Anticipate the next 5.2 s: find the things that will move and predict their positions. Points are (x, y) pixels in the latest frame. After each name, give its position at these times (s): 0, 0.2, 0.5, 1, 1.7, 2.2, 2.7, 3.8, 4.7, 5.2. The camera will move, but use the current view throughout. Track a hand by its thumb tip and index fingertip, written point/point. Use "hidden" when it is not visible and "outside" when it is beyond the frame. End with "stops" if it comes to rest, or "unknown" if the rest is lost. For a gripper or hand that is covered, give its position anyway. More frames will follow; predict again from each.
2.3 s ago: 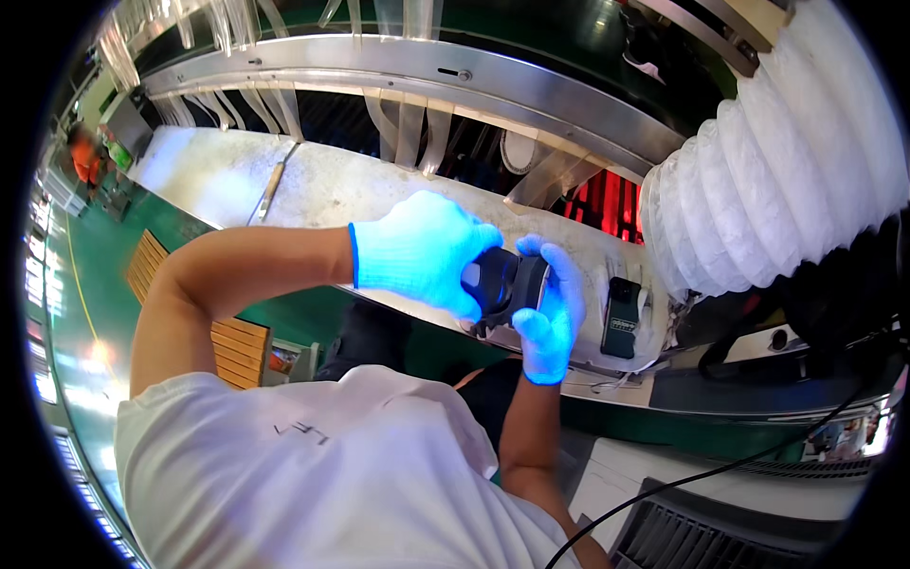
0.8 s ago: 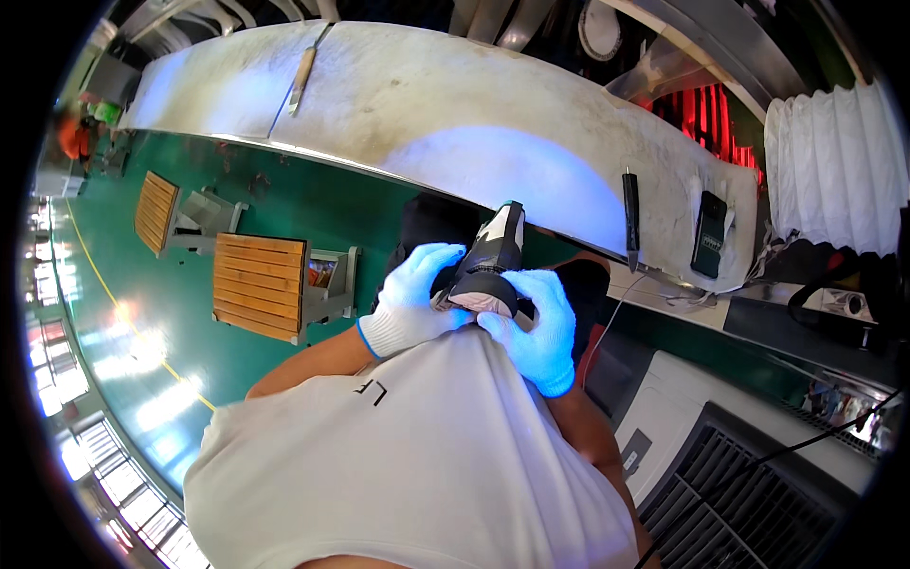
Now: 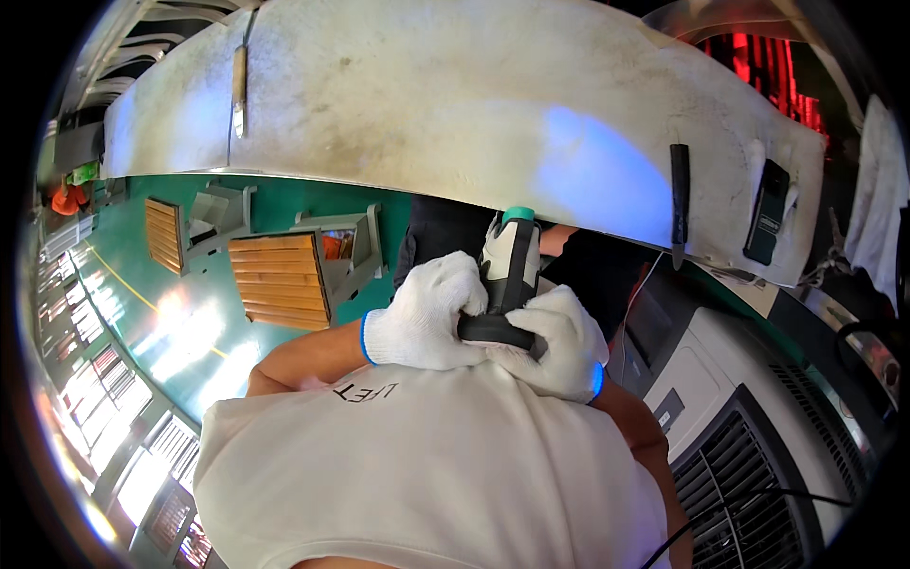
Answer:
white and black sneaker with sole on a green last: (506, 282) (503, 281) (506, 281) (513, 286) (544, 321) (603, 281) (584, 286) (403, 225) (413, 226) (413, 238)
black-handled knife: (680, 202) (680, 202) (680, 202) (680, 202) (680, 202) (680, 202) (680, 202) (475, 174) (508, 186) (515, 178)
left hand: (485, 339)/(470, 308) (482, 341)/(463, 307) (491, 344)/(472, 287) (519, 365)/(508, 246) (546, 372)/(530, 302) (580, 373)/(615, 337) (564, 344)/(544, 276) (428, 298)/(348, 159) (459, 292)/(409, 188) (462, 300)/(410, 209)
right hand: (489, 344)/(510, 316) (482, 344)/(503, 316) (491, 344)/(533, 306) (489, 355)/(540, 231) (535, 416)/(597, 231) (553, 408)/(630, 290) (512, 386)/(640, 224) (477, 51)/(458, 124) (612, 63)/(551, 132) (630, 69)/(566, 96)

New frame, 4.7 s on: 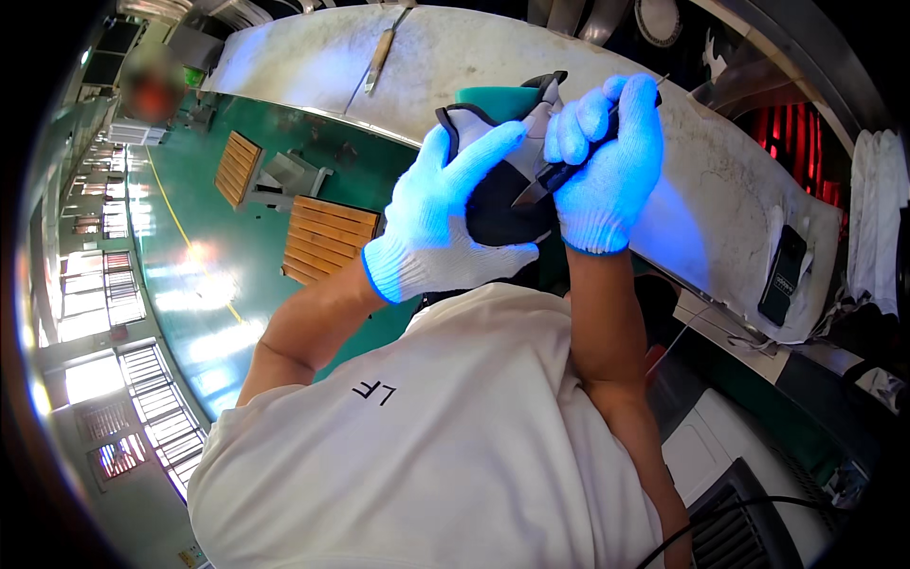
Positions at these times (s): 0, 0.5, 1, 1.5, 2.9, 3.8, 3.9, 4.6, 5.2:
white and black sneaker with sole on a green last: (505, 164) (500, 175) (489, 167) (539, 148) (561, 146) (574, 160) (573, 161) (583, 164) (598, 159)
black-handled knife: (576, 156) (571, 169) (549, 141) (594, 110) (710, 161) (671, 190) (671, 184) (647, 131) (662, 172)
left hand: (515, 241)/(515, 128) (515, 249)/(510, 144) (506, 237)/(480, 136) (533, 197)/(510, 124) (531, 196)/(551, 152) (507, 158)/(522, 107) (507, 161)/(525, 108) (581, 213)/(590, 144) (592, 214)/(596, 147)
right hand: (649, 82)/(609, 112) (664, 98)/(622, 103) (607, 61)/(591, 91) (652, 36)/(624, 67) (735, 116)/(722, 140) (654, 152)/(656, 178) (656, 157)/(661, 178) (679, 88)/(653, 106) (711, 138)/(685, 144)

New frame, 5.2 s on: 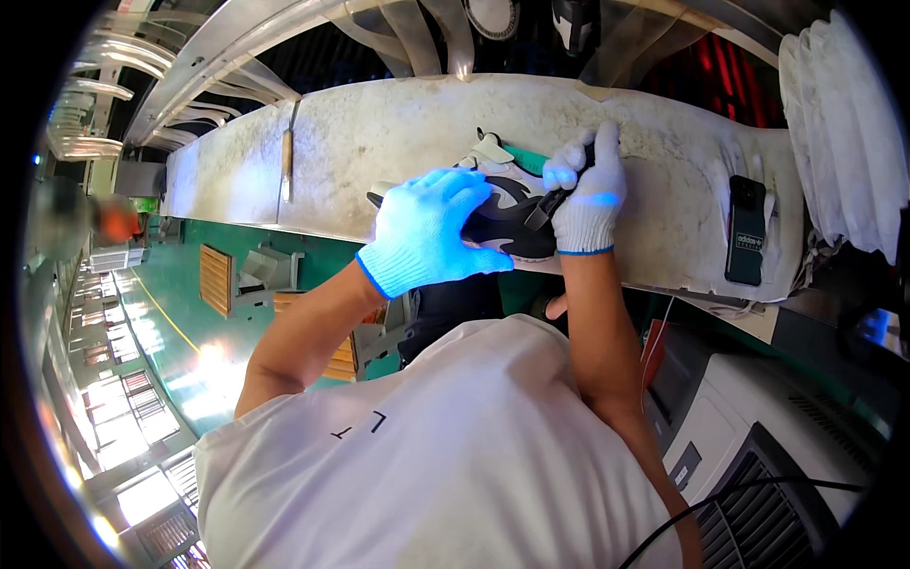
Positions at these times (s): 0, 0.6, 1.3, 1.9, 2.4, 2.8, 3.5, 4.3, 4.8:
white and black sneaker with sole on a green last: (491, 202) (493, 203) (489, 225) (482, 228) (480, 215) (468, 211) (487, 212) (487, 209) (485, 233)
black-handled knife: (562, 188) (556, 165) (568, 194) (555, 259) (567, 209) (549, 180) (594, 231) (568, 235) (562, 237)
left hand: (503, 257)/(484, 190) (504, 257)/(489, 195) (493, 264)/(423, 157) (495, 272)/(438, 164) (495, 269)/(431, 156) (484, 265)/(421, 146) (495, 261)/(423, 144) (490, 264)/(420, 145) (492, 276)/(415, 179)
right hand: (613, 121)/(585, 142) (564, 91)/(559, 116) (529, 209)/(536, 170) (592, 195)/(568, 210) (535, 177)/(545, 186) (510, 155)/(535, 151) (657, 169)/(630, 191) (601, 172)/(580, 187) (556, 180)/(553, 201)

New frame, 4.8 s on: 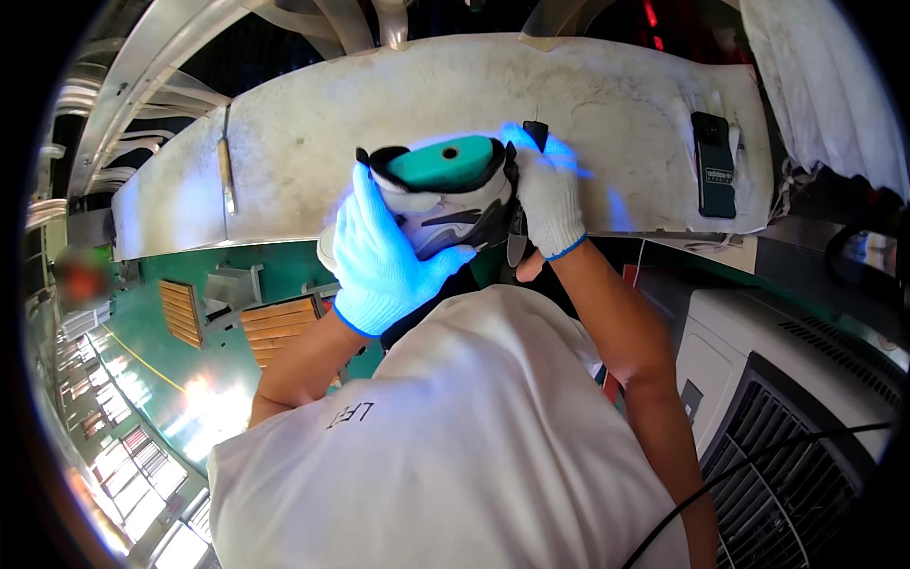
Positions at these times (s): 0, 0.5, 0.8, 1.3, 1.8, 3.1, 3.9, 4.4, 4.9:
white and black sneaker with sole on a green last: (444, 202) (444, 250) (449, 264) (454, 269) (450, 250) (427, 133) (433, 146) (436, 182) (346, 263)
black-handled knife: (525, 192) (541, 176) (478, 155) (451, 168) (515, 117) (520, 179) (591, 170) (596, 179) (601, 188)
left hand: (458, 246)/(359, 158) (435, 281)/(413, 239) (431, 280)/(420, 258) (443, 291)/(430, 273) (448, 262)/(429, 240) (420, 179)/(389, 108) (436, 194)/(405, 130) (424, 228)/(385, 167) (424, 321)/(295, 234)
right hand: (509, 134)/(509, 157) (514, 133)/(499, 145) (455, 164)/(461, 180) (441, 191)/(465, 193) (505, 59)/(507, 87) (484, 183)/(495, 154) (574, 143)/(601, 120) (475, 153)/(459, 125) (386, 356)/(378, 208)

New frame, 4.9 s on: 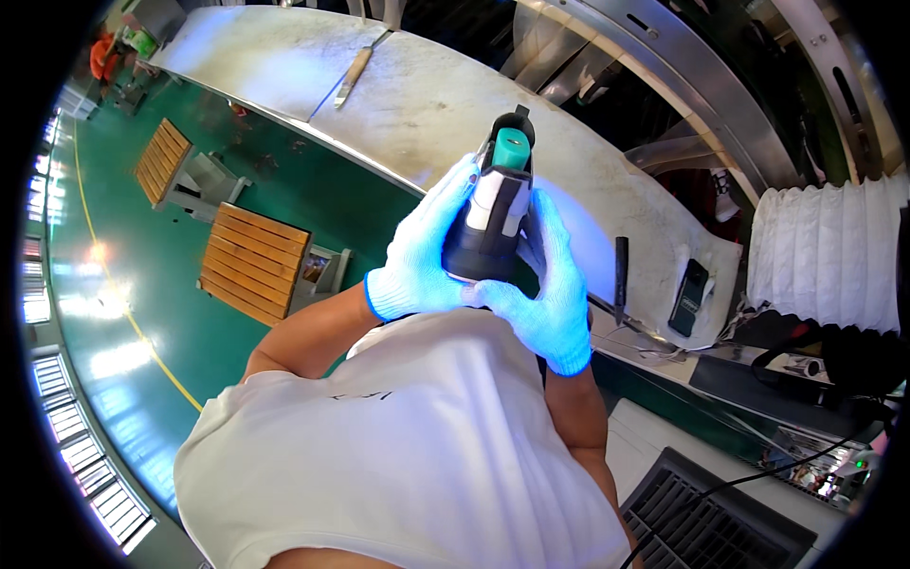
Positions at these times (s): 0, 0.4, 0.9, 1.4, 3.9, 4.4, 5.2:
white and black sneaker with sole on a green last: (493, 206) (475, 206) (569, 232) hidden hidden hidden hidden
white laced sneaker upper on a green last: hidden hidden hidden hidden (564, 71) (549, 68) (516, 183)
left hand: (508, 284)/(478, 160) (505, 280)/(474, 169) (510, 199)/(500, 153) (491, 187)/(487, 168) (565, 75)/(559, 60) (538, 65)/(535, 60) (555, 278)/(576, 238)
right hand: (472, 292)/(536, 191) (454, 295)/(522, 197) (596, 261)/(604, 236) unknown

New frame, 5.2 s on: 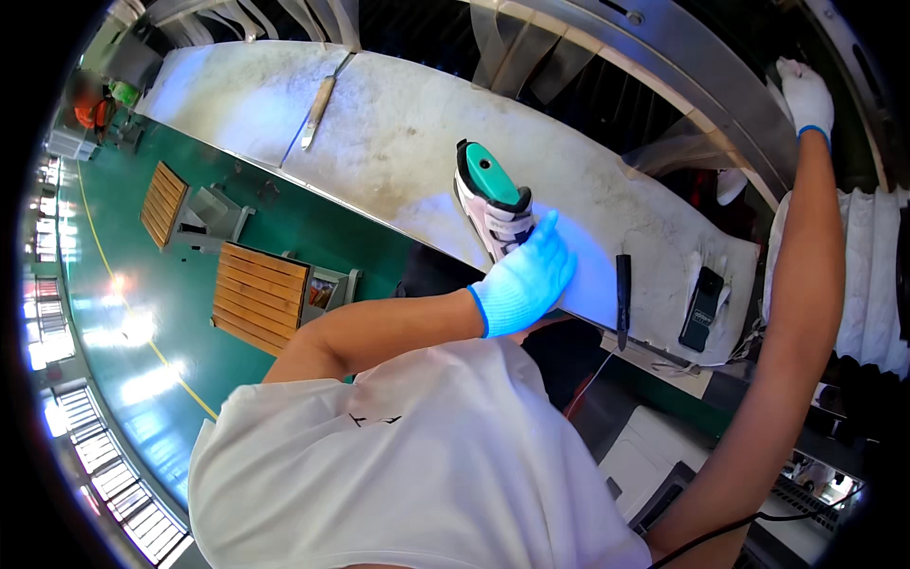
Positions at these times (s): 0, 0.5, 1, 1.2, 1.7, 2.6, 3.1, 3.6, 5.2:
white laced sneaker upper on a green last: (498, 211) (465, 236) (472, 243) (504, 238) (566, 271) (549, 300) (552, 299) (557, 292) (539, 258)
black shoe sole with pink tread: hidden (760, 42) (552, 244) (555, 244) (564, 356) (550, 377) (533, 381) (520, 367) (509, 315)
left hand: (549, 307)/(569, 264) (465, 320)/(491, 307) (451, 309)/(470, 304) (468, 290)/(499, 284) (554, 327)/(551, 297) (545, 390)/(507, 372) (528, 393)/(546, 334) (521, 386)/(537, 323) (489, 319)/(504, 269)
right hand: (780, 57)/(788, 60) (764, 102)/(771, 81) (518, 330)/(541, 304) (540, 324)/(552, 299) (578, 358)/(605, 330) (539, 375)/(570, 374) (522, 374)/(591, 348) (494, 367)/(576, 311) (474, 317)/(544, 284)

